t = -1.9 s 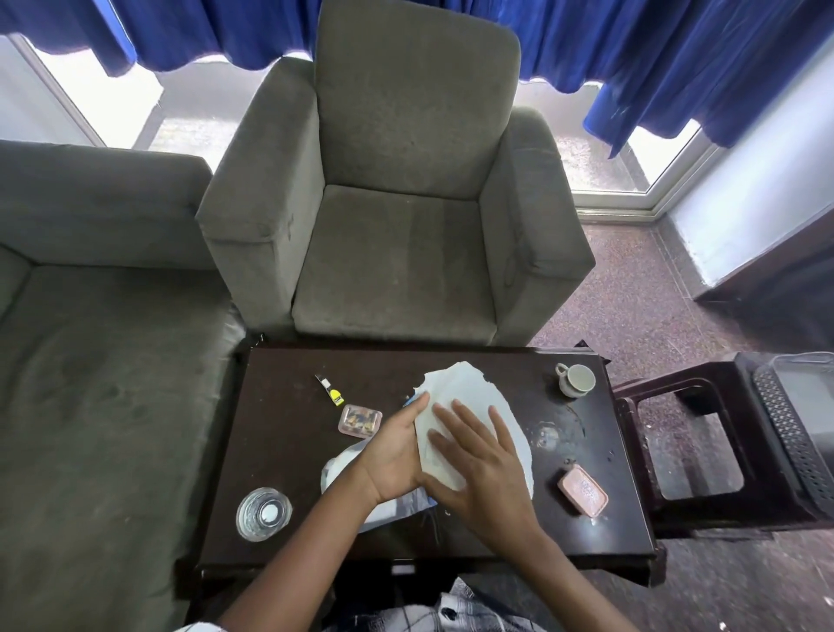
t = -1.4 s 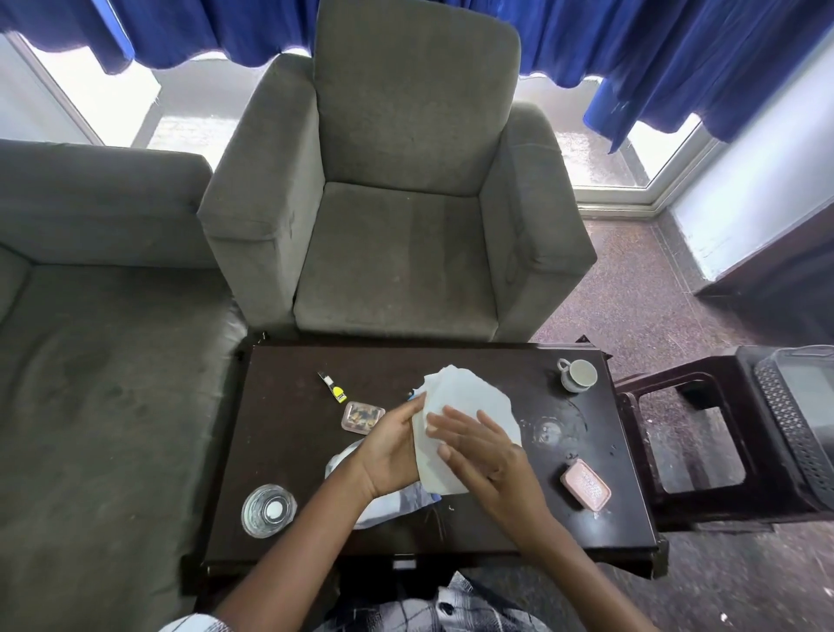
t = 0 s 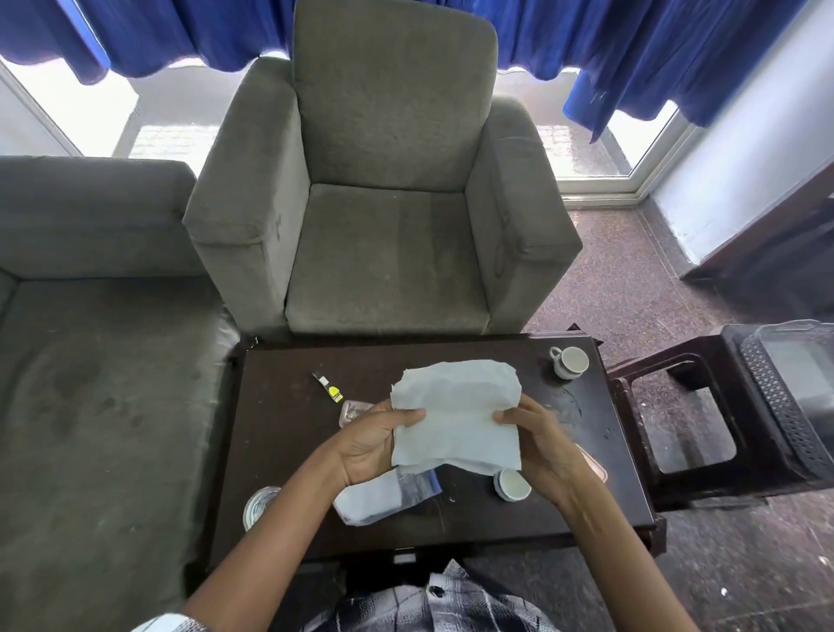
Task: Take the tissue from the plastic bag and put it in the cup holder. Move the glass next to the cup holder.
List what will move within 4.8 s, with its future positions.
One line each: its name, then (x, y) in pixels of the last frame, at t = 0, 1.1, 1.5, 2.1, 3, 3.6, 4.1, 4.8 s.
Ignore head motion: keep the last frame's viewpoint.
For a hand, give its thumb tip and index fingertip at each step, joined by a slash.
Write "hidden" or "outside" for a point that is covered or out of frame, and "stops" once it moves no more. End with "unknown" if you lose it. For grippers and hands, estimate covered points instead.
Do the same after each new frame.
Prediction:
white tissues: (456, 414) (506, 419) (503, 408) (493, 413) stops
clear drinking glass: (261, 507) (261, 507) (261, 507) (261, 507) (275, 508) (327, 448) (391, 377) (409, 364)
left hand: (428, 415)/(443, 398) (453, 414)/(458, 398) (430, 423)/(443, 414) (408, 434)/(420, 427) (283, 537)/(285, 479) (331, 471)/(339, 422) (395, 393)/(397, 353) (408, 382)/(415, 346)
right hand: (487, 425)/(479, 396) (537, 427)/(549, 414) (535, 403)/(528, 399) (501, 409)/(517, 401) (385, 536)/(386, 513) (418, 488)/(417, 477) (406, 396)/(405, 374) (414, 428)/(423, 417)

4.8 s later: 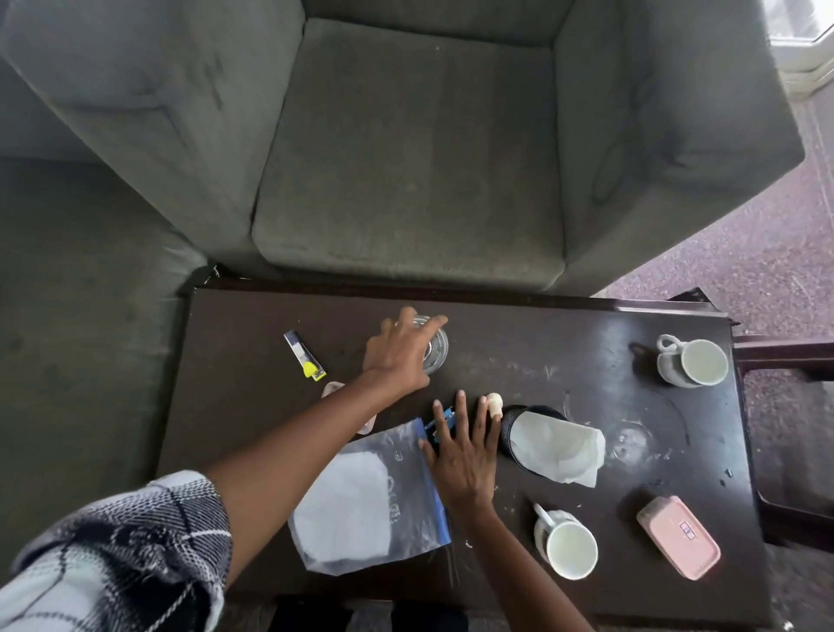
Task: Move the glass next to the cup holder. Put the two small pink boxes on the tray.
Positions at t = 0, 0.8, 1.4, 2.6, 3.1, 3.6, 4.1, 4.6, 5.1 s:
white tissues: (556, 447) (556, 447) (563, 351) (485, 339) stops
black cup holder: (524, 435) (524, 435) (537, 356) (472, 344) (467, 349) stops
small pink box: (347, 407) (347, 407) (347, 407) (347, 407) (347, 407) (355, 406) (489, 465) (578, 500) outside
small pink box: (679, 537) (679, 537) (679, 537) (679, 537) (679, 537) (679, 537) (679, 537) (685, 527) outside
left hand: (422, 377)/(440, 316) (423, 375)/(441, 309) (428, 373)/(400, 310) (425, 369)/(406, 302) (423, 373)/(385, 296) (344, 409)/(367, 374) (485, 493)/(491, 432) (585, 523)/(568, 452) outside/(642, 551)
right hand: (425, 438)/(441, 414) (503, 473)/(557, 470) (512, 367)/(566, 352) (446, 367)/(503, 332) (455, 379)/(527, 340) (438, 479)/(465, 439) (633, 542)/(643, 515) (673, 548)/(716, 514) outside

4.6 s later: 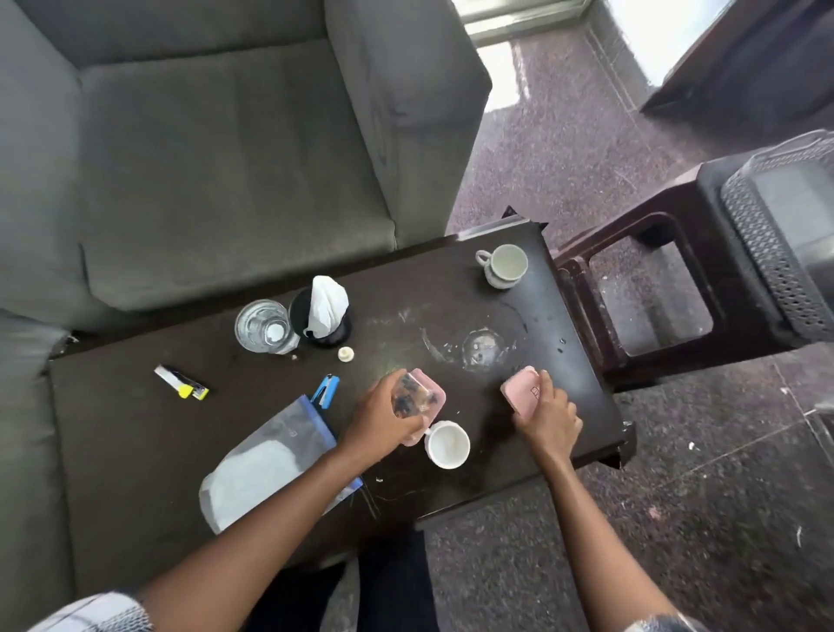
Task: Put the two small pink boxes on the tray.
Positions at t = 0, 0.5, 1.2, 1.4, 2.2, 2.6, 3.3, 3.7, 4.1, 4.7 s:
small pink box: (417, 401) (421, 540) outside outside outside outside outside outside outside (814, 205)
small pink box: (525, 392) (529, 482) outside outside outside outside (764, 183) stops
left hand: (423, 416)/(405, 369) (439, 495)/(402, 407) outside outside outside outside outside outside outside outside
right hand: (521, 411)/(546, 374) (480, 512)/(548, 455) outside outside outside outside (776, 194)/(766, 168) (819, 177)/(812, 165) outside (810, 215)/(823, 208)

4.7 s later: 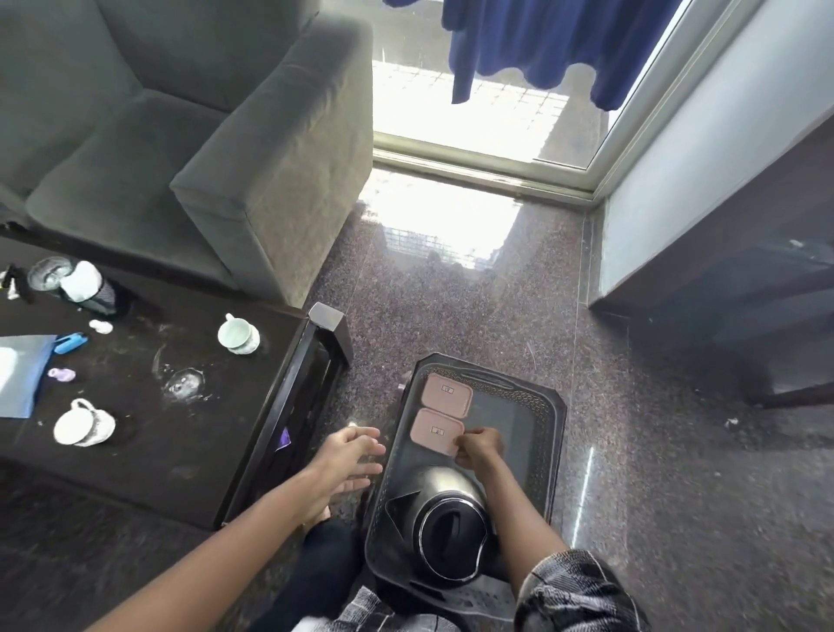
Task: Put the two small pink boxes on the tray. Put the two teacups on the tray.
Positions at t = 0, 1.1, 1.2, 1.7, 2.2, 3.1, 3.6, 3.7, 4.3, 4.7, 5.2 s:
white teacup: (83, 425) (83, 425) (83, 425) (83, 425) (83, 425) (79, 425) outside (0, 345) (4, 346) outside outside
white teacup: (238, 335) (238, 335) (238, 335) (238, 335) (238, 335) (238, 335) (238, 335) (238, 335) (230, 335) (86, 360) outside
left hand: (371, 442)/(382, 436) (360, 451)/(373, 446) (355, 453)/(369, 448) (139, 505)/(155, 496) outside outside outside outside (0, 352)/(7, 326) outside outside
right hand: (457, 444)/(458, 442) (455, 433)/(461, 434) (457, 428)/(465, 427) (218, 478)/(198, 485) outside (78, 425)/(93, 416) outside outside (214, 348)/(222, 314) (47, 356)/(88, 328) outside

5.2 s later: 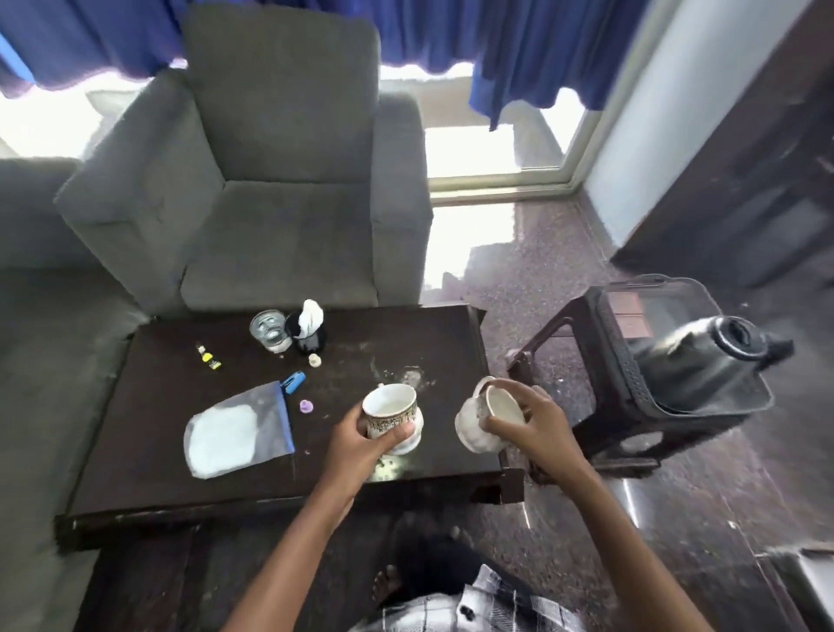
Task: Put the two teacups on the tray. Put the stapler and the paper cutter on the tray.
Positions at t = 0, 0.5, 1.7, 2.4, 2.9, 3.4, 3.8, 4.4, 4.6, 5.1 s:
white teacup: (392, 416) (621, 410) (694, 275) (674, 301) (656, 309) stops
white teacup: (489, 418) (731, 442) (737, 283) (688, 306) (680, 307) (684, 304) (687, 302) (687, 302) (687, 302) hidden
left hand: (411, 431)/(392, 402) (660, 433)/(615, 393) (710, 290)/(678, 262) (683, 304)/(662, 288) (663, 318)/(646, 303) (663, 317)/(645, 285) (675, 277)/(670, 274) (605, 328)/(608, 319) (558, 385)/(564, 371) (421, 503)/(427, 478)
right hand: (479, 422)/(483, 384) (727, 449)/(735, 406) (736, 288)/(737, 265) (687, 317)/(686, 296) (679, 320)/(681, 295) (685, 322)/(686, 287) (709, 278)/(702, 275) (636, 318)/(625, 319) (584, 369)/(576, 372) (450, 455)/(447, 463)

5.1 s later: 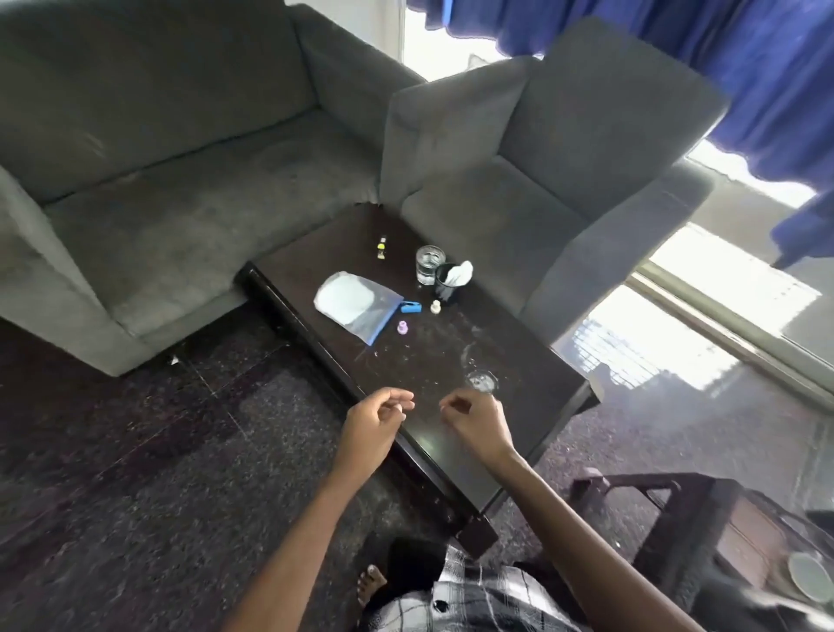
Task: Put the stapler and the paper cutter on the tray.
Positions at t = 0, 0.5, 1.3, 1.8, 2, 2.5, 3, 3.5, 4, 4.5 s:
white and yellow paper cutter: (382, 248) (382, 248) (382, 248) (378, 244) (349, 210) (345, 227) (360, 252) (402, 256) (393, 313) (491, 462)
blue stapler: (410, 308) (410, 308) (410, 308) (410, 308) (410, 308) (410, 308) (411, 297) (444, 267) (438, 336) (549, 521)
left hand: (397, 414)/(415, 400) (337, 289)/(352, 283) (319, 175)/(331, 173) (322, 198)/(331, 198) (342, 194)/(341, 200) (357, 217)/(358, 218) (374, 242)/(375, 244) (417, 239)/(423, 242) (404, 294)/(419, 297) (516, 462)/(517, 455)
right hand: (445, 412)/(437, 414) (398, 306)/(390, 307) (377, 223)/(379, 232) (376, 243)/(374, 248) (349, 217)/(345, 213) (405, 289)/(409, 290) (409, 293)/(415, 292) (451, 258)/(435, 251) (440, 323)/(431, 318) (559, 520)/(552, 505)

